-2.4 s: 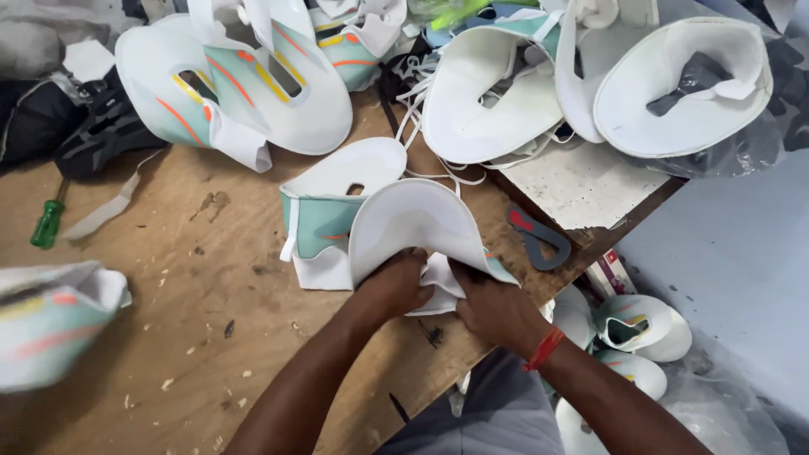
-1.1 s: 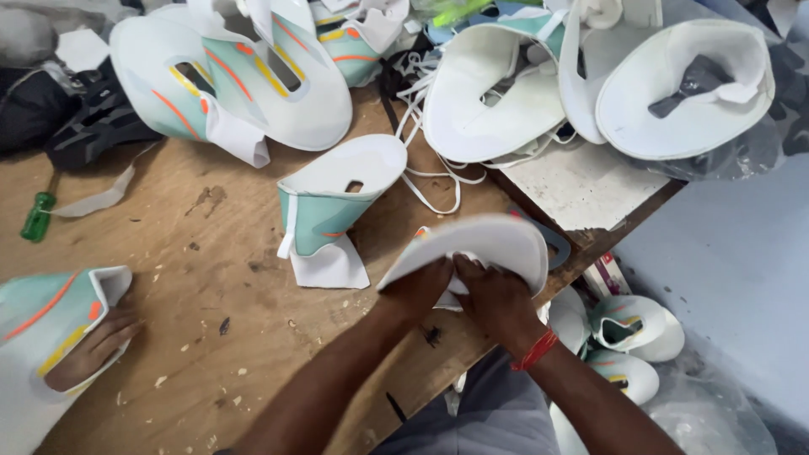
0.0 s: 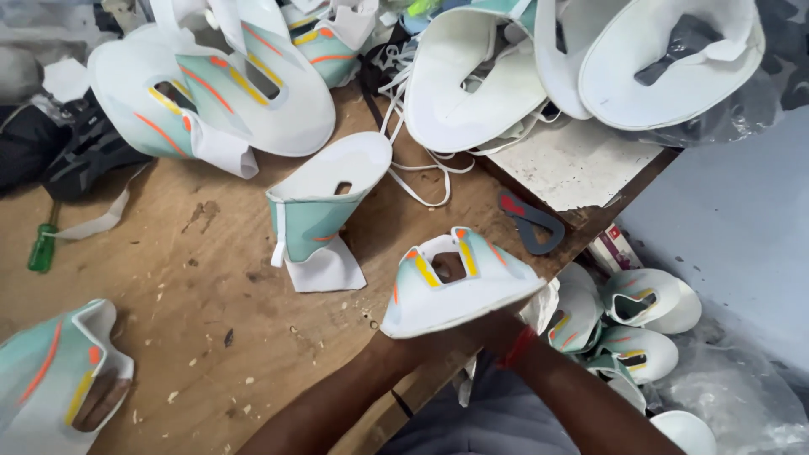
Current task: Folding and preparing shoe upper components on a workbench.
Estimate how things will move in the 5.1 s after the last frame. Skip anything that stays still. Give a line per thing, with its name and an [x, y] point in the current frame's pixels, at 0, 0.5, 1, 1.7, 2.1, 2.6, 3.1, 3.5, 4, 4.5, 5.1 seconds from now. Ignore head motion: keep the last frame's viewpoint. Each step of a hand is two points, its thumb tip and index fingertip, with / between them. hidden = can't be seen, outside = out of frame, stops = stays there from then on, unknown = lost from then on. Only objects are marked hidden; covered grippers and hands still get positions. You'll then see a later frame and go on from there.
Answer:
white and teal shoe upper: [455, 288] [487, 277] [393, 279] [399, 280] [394, 271] [402, 279] [405, 278] [432, 284] [410, 302] [483, 298] [473, 274]
left hand: [489, 293]/[482, 265] [484, 278]/[483, 258] [419, 268]/[416, 256] [416, 297]/[415, 268] [418, 295]/[418, 266] [423, 300]/[422, 273] [425, 296]/[420, 260] [472, 330]/[459, 285] [476, 349]/[470, 302] [450, 327]/[428, 269] [414, 286]/[419, 267]
right hand: [468, 289]/[456, 261] [465, 300]/[465, 263] [444, 307]/[436, 281] [460, 298]/[446, 272] [465, 291]/[459, 273] [430, 330]/[444, 290] [430, 342]/[429, 281] [443, 301]/[437, 275] [464, 283]/[465, 239] [444, 377]/[441, 360] [429, 279]/[426, 254]

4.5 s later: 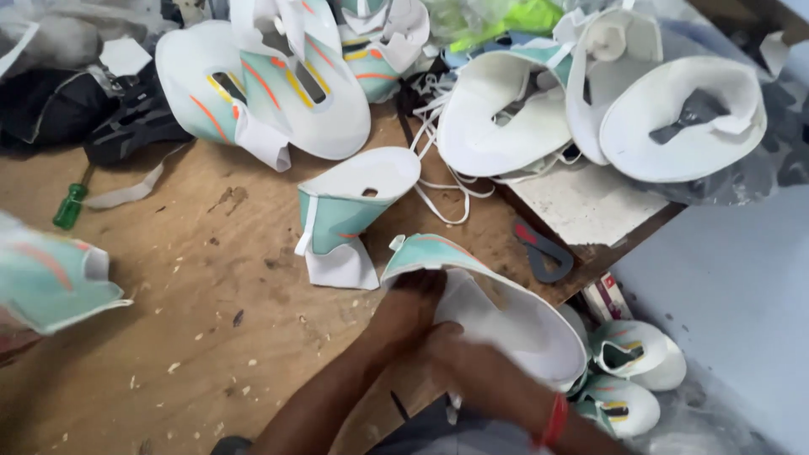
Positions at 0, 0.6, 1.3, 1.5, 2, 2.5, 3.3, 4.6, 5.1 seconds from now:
white and teal shoe upper: [487, 303] [480, 280] [473, 271] [470, 263] [483, 274] [492, 266] [492, 291] [678, 393] [678, 393]
white and teal shoe upper: [350, 209] [350, 209] [350, 209] [350, 209] [350, 209] [350, 209] [350, 209] [444, 215] [494, 341]
left hand: [451, 327]/[438, 268] [421, 286]/[427, 268] [425, 302]/[435, 280] [430, 321]/[432, 277] [444, 347]/[439, 284] [457, 374]/[456, 315] [466, 375]/[461, 363] [387, 303]/[403, 288] [373, 308]/[385, 297]
right hand: [439, 373]/[438, 357] [437, 280]/[438, 255] [444, 281]/[440, 258] [449, 297]/[440, 274] [451, 355]/[442, 335] [470, 288]/[463, 275] [425, 317]/[421, 303] [453, 299]/[436, 302] [554, 346]/[526, 304]

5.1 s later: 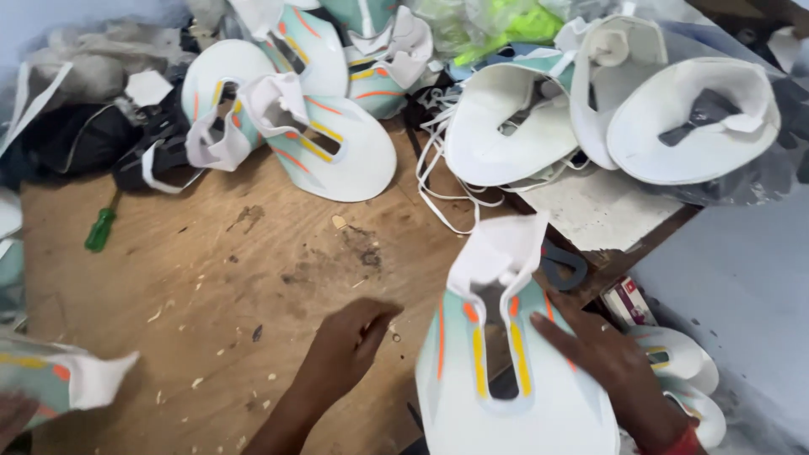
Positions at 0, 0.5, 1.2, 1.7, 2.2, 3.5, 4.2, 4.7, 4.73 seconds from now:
white and teal shoe upper: [506, 354] [487, 356] [439, 280] [415, 279] [434, 268] [450, 258] [443, 292] [491, 249] [490, 246]
left hand: [385, 321]/[396, 310] [443, 287]/[439, 239] [398, 369]/[413, 369] [436, 304]/[443, 286] [439, 265]/[443, 255] [445, 286]/[446, 282] [447, 313]/[448, 285] [469, 299]/[461, 286] [466, 298]/[460, 287]
right hand: [569, 358]/[538, 315] [547, 401]/[528, 342] [505, 283]/[467, 263] [469, 302]/[475, 285] [471, 307]/[460, 289] [469, 334]/[459, 307] [468, 329]/[454, 305] [488, 286]/[479, 265] [489, 286]/[481, 268]

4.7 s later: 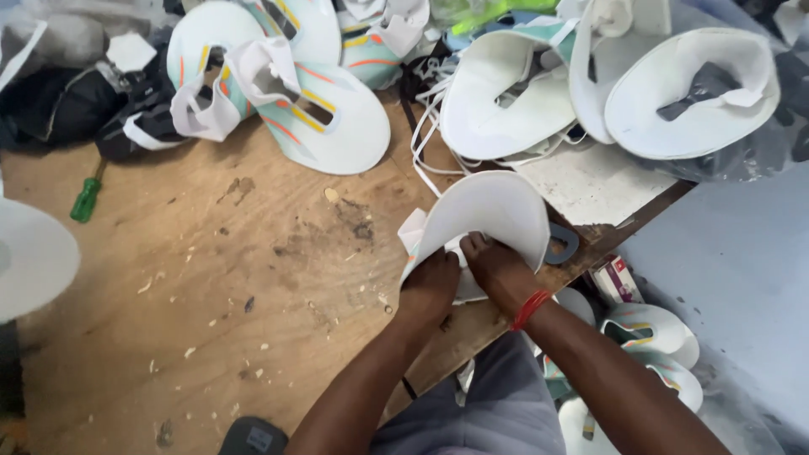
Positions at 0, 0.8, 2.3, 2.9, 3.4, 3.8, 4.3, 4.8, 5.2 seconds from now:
white and teal shoe upper: [478, 227] [464, 258] [472, 237] [478, 277] [483, 258] [469, 243] [456, 270] [471, 268] [469, 260]
left hand: [454, 279]/[448, 268] [454, 295]/[458, 274] [468, 302]/[460, 290] [471, 297]/[463, 267] [469, 294]/[468, 276] [444, 270]/[449, 250] [445, 288]/[444, 283] [451, 280]/[452, 273] [456, 267]/[458, 258]
right hand: [476, 266]/[468, 249] [461, 277]/[469, 264] [454, 284]/[463, 269] [474, 296]/[473, 284] [478, 288]/[469, 270] [479, 308]/[475, 268] [468, 304]/[466, 267] [484, 297]/[473, 265] [486, 288]/[477, 260]

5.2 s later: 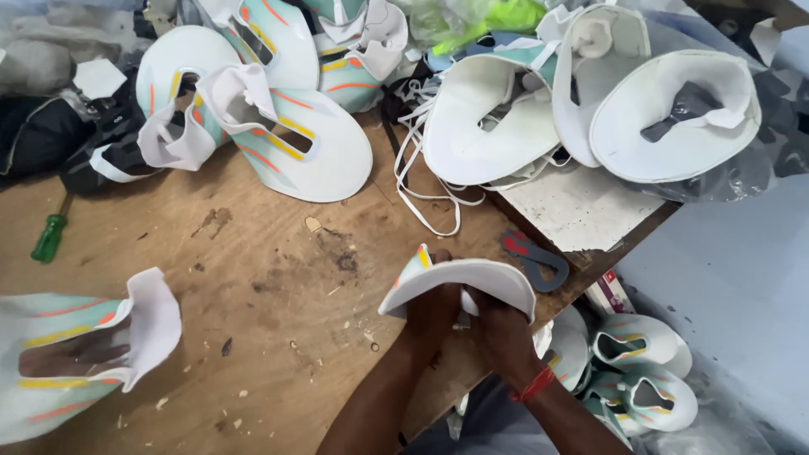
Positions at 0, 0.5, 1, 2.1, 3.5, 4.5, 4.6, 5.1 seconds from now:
white and teal shoe upper: [458, 282] [445, 276] [451, 294] [455, 305] [402, 287] [390, 283] [392, 280] [404, 296]
left hand: [443, 290]/[446, 279] [441, 288]/[445, 275] [440, 291]/[446, 275] [452, 294]/[457, 275] [422, 287]/[418, 269] [420, 314]/[415, 283] [412, 313]/[406, 298] [447, 363]/[441, 318]
right hand: [476, 311]/[465, 282] [465, 316]/[457, 278] [484, 316]/[462, 289] [456, 304]/[452, 281] [460, 308]/[438, 276] [410, 350]/[419, 287] [413, 345]/[422, 298] [426, 342]/[420, 312]

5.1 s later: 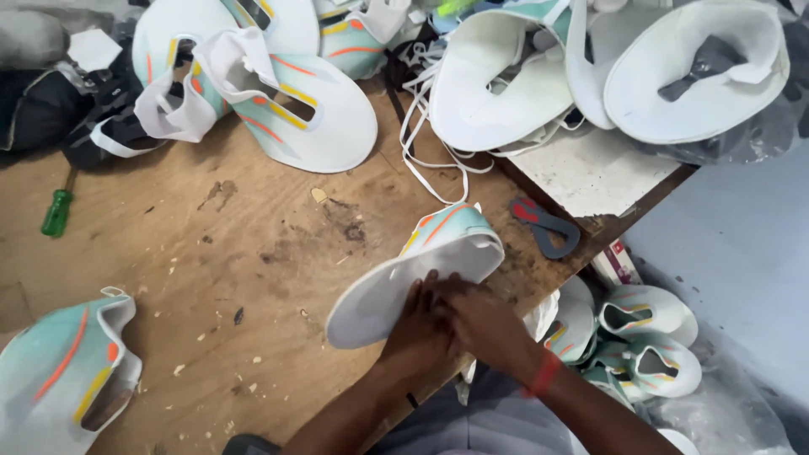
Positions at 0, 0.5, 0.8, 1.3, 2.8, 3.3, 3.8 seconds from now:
white and teal shoe upper: [417, 272] [420, 262] [472, 264] [487, 274] [486, 272] [468, 274] [453, 294]
left hand: [460, 337]/[454, 293] [455, 313]/[444, 271] [454, 322]/[445, 270] [433, 272]/[438, 257] [467, 336]/[454, 280] [465, 362]/[453, 330] [464, 358]/[463, 333]
right hand: [441, 315]/[433, 287] [484, 273]/[477, 270] [443, 311]/[420, 305] [452, 271]/[438, 253] [464, 321]/[447, 314] [427, 304]/[420, 287] [419, 301]/[413, 287]

